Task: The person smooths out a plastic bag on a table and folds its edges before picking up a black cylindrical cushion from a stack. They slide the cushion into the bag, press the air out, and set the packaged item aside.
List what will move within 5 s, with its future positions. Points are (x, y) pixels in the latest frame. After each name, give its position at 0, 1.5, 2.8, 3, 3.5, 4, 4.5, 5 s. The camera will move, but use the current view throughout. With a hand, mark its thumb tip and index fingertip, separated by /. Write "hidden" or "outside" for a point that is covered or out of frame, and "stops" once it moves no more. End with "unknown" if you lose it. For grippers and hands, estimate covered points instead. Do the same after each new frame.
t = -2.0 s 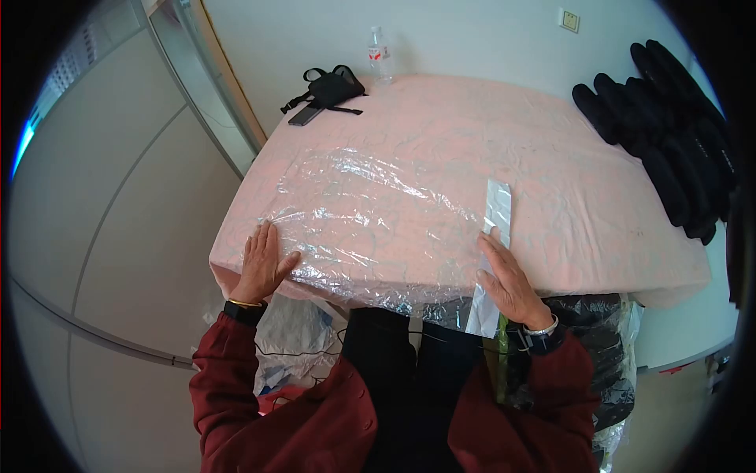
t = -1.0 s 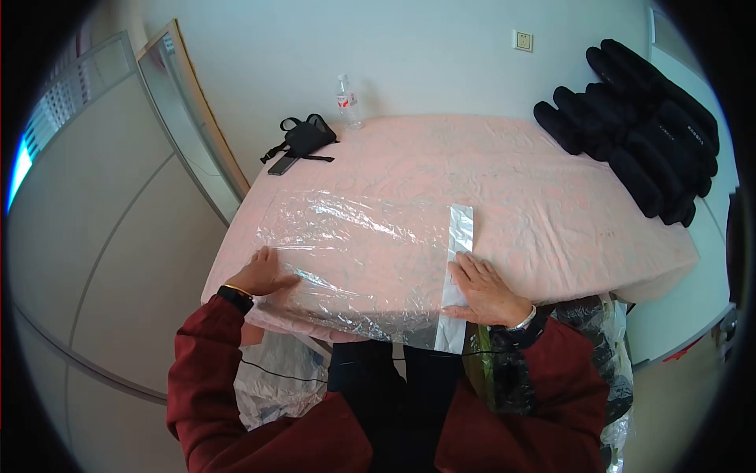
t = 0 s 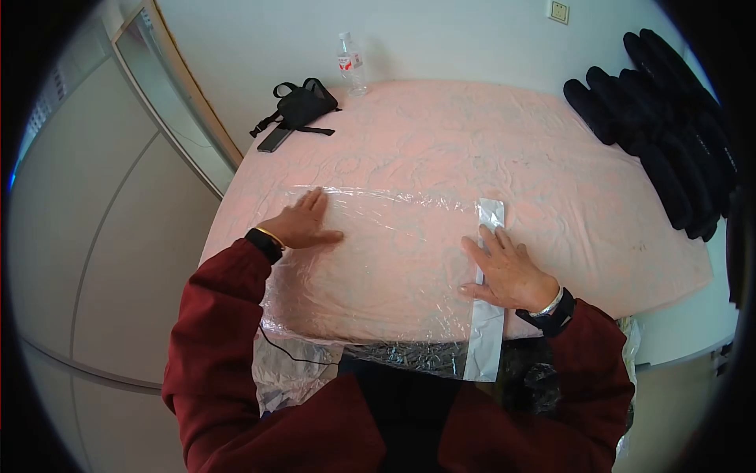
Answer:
clear plastic bag with white handle strip: (380, 281) (345, 292) (340, 304) (307, 326) (355, 201) (342, 241) (359, 276) (366, 279)
left hand: (339, 237)/(320, 194) (443, 369)/(425, 301) (239, 320)/(238, 312) (187, 328)/(179, 318) (288, 343)/(246, 314) (280, 352)/(256, 368) (316, 314)/(314, 293) (485, 358)/(467, 292)
right hand: (465, 291)/(471, 241) (426, 370)/(426, 302) (493, 337)/(483, 309) (490, 324)/(489, 303) (539, 244)/(522, 250) (515, 252)/(505, 256) (496, 296)/(502, 260) (449, 333)/(457, 279)

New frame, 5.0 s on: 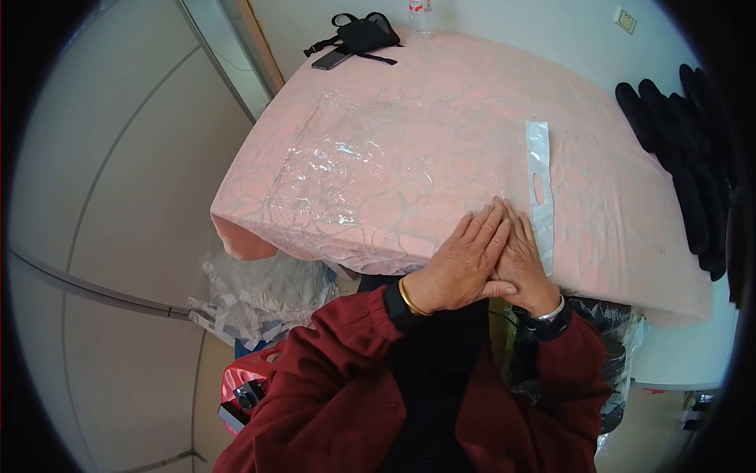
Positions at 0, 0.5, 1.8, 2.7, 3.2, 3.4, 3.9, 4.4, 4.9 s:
clear plastic bag with white handle strip: (408, 189) (410, 188) (439, 193) (442, 179) (439, 199) (440, 193) (443, 195) (438, 222) (460, 198)
left hand: (509, 291)/(502, 219) (310, 187)/(292, 156) (342, 226)/(341, 195) (370, 246)/(374, 200) (422, 316)/(421, 234) (474, 312)/(478, 228) (389, 257)/(366, 188) (385, 297)/(370, 231) (401, 264)/(391, 195)
right hand: (476, 264)/(493, 210) (493, 275)/(523, 210) (484, 316)/(501, 267) (496, 282)/(517, 221) (460, 302)/(489, 235) (449, 275)/(468, 215) (497, 283)/(523, 219) (475, 304)/(510, 242) (479, 276)/(518, 214)

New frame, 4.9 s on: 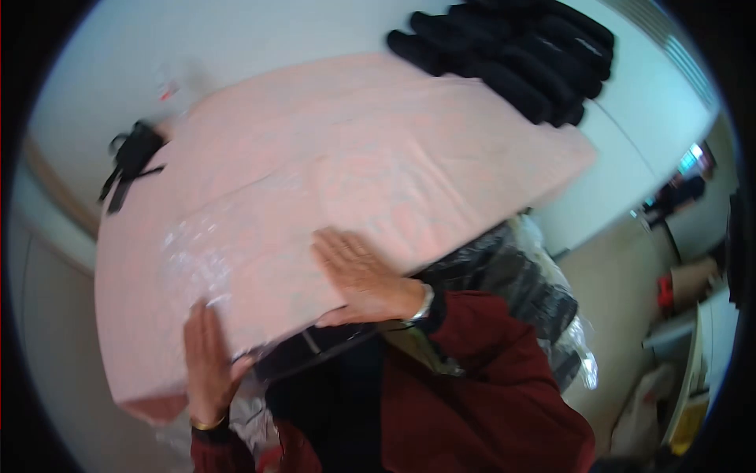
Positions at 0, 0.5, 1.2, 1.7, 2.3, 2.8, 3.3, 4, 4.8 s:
clear plastic bag with white handle strip: (260, 272) (282, 310) (269, 321) (273, 336) (271, 335) (289, 330) (264, 322) (302, 314) (268, 320)
left hand: (256, 360)/(208, 310) (249, 382)/(208, 335) (253, 396)/(208, 351) (242, 383)/(206, 351) (235, 380)/(205, 351) (251, 397)/(209, 356) (246, 396)/(204, 354) (296, 353)/(280, 284) (213, 331)/(178, 283)
right hand: (324, 322)/(320, 245) (331, 349)/(326, 270) (295, 336)/(282, 271) (308, 306)/(314, 242) (312, 306)/(318, 243) (345, 297)/(348, 245) (299, 314)/(286, 255) (296, 313)/(291, 244) (298, 282)/(304, 219)

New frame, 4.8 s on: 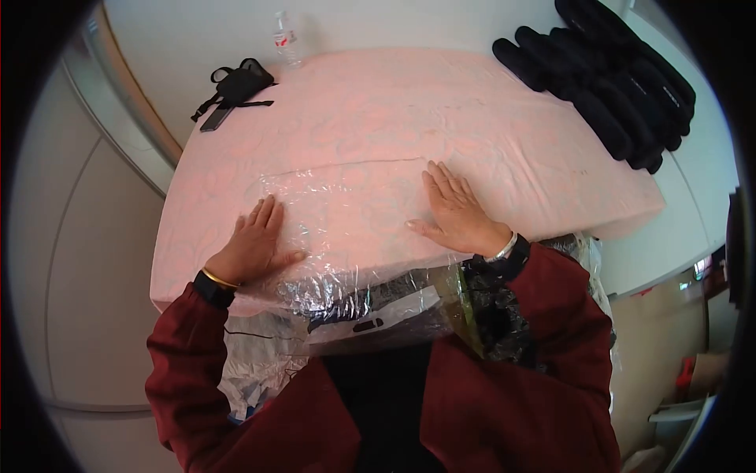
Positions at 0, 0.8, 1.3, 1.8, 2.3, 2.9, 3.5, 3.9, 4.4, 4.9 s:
clear plastic bag with white handle strip: (360, 258) (359, 257) (356, 258) (336, 257) (335, 277) (302, 217) (283, 212) (289, 231) (297, 230) (290, 217)
left hand: (298, 255)/(273, 203) (304, 260)/(276, 206) (291, 257)/(261, 203) (259, 234)/(238, 199) (211, 228)/(224, 231) (177, 211)/(193, 203) (179, 236)/(184, 226) (172, 258)/(169, 251) (292, 280)/(275, 238) (409, 276)/(380, 220)
right hand: (403, 228)/(420, 176) (426, 217)/(434, 173) (428, 223)/(431, 174) (426, 198)/(425, 192) (441, 196)/(434, 204) (498, 176)/(469, 164) (396, 282)/(390, 298) (429, 258)/(427, 261) (407, 260)/(404, 218) (380, 287)/(374, 227)

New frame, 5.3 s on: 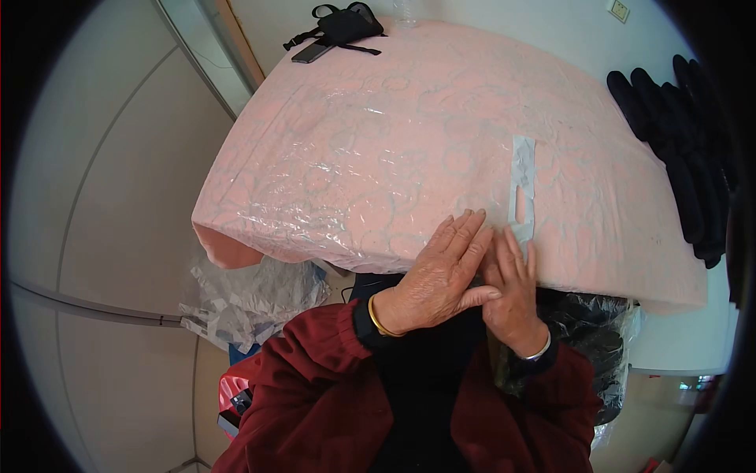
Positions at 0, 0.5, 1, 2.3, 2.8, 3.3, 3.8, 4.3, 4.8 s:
clear plastic bag with white handle strip: (390, 187) (401, 188) (400, 183) (410, 195) (418, 205) (419, 230) (412, 220) (417, 228) (422, 246)
left hand: (495, 295)/(486, 225) (515, 294)/(506, 221) (391, 257)/(373, 187) (408, 271)/(392, 204) (318, 240)/(289, 189) (324, 269)/(301, 223) (439, 286)/(424, 220) (311, 236)/(282, 192) (305, 257)/(280, 214)
right hand: (481, 281)/(483, 245) (490, 269)/(498, 218) (487, 259)/(510, 205) (511, 254)/(532, 207) (515, 264)/(538, 219) (517, 305)/(543, 258) (490, 283)/(519, 225) (507, 281)/(537, 226) (504, 291)/(535, 236)

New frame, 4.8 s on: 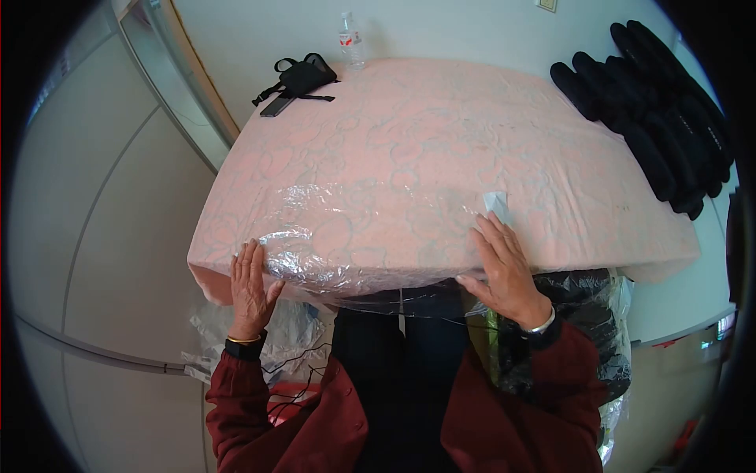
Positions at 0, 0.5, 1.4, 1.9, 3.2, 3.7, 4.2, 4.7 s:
clear plastic bag with white handle strip: (378, 254) (374, 254) (382, 255) (386, 255) (361, 205) (388, 217) (365, 205) (373, 198)
left hand: (284, 280)/(260, 246) (406, 287)/(387, 230) (306, 238)/(284, 197) (308, 220)/(290, 188) (236, 169)/(241, 185) (280, 212)/(283, 216) (278, 222)/(277, 204) (371, 310)/(372, 276)
right hand: (460, 281)/(477, 226) (451, 269)/(466, 212) unknown

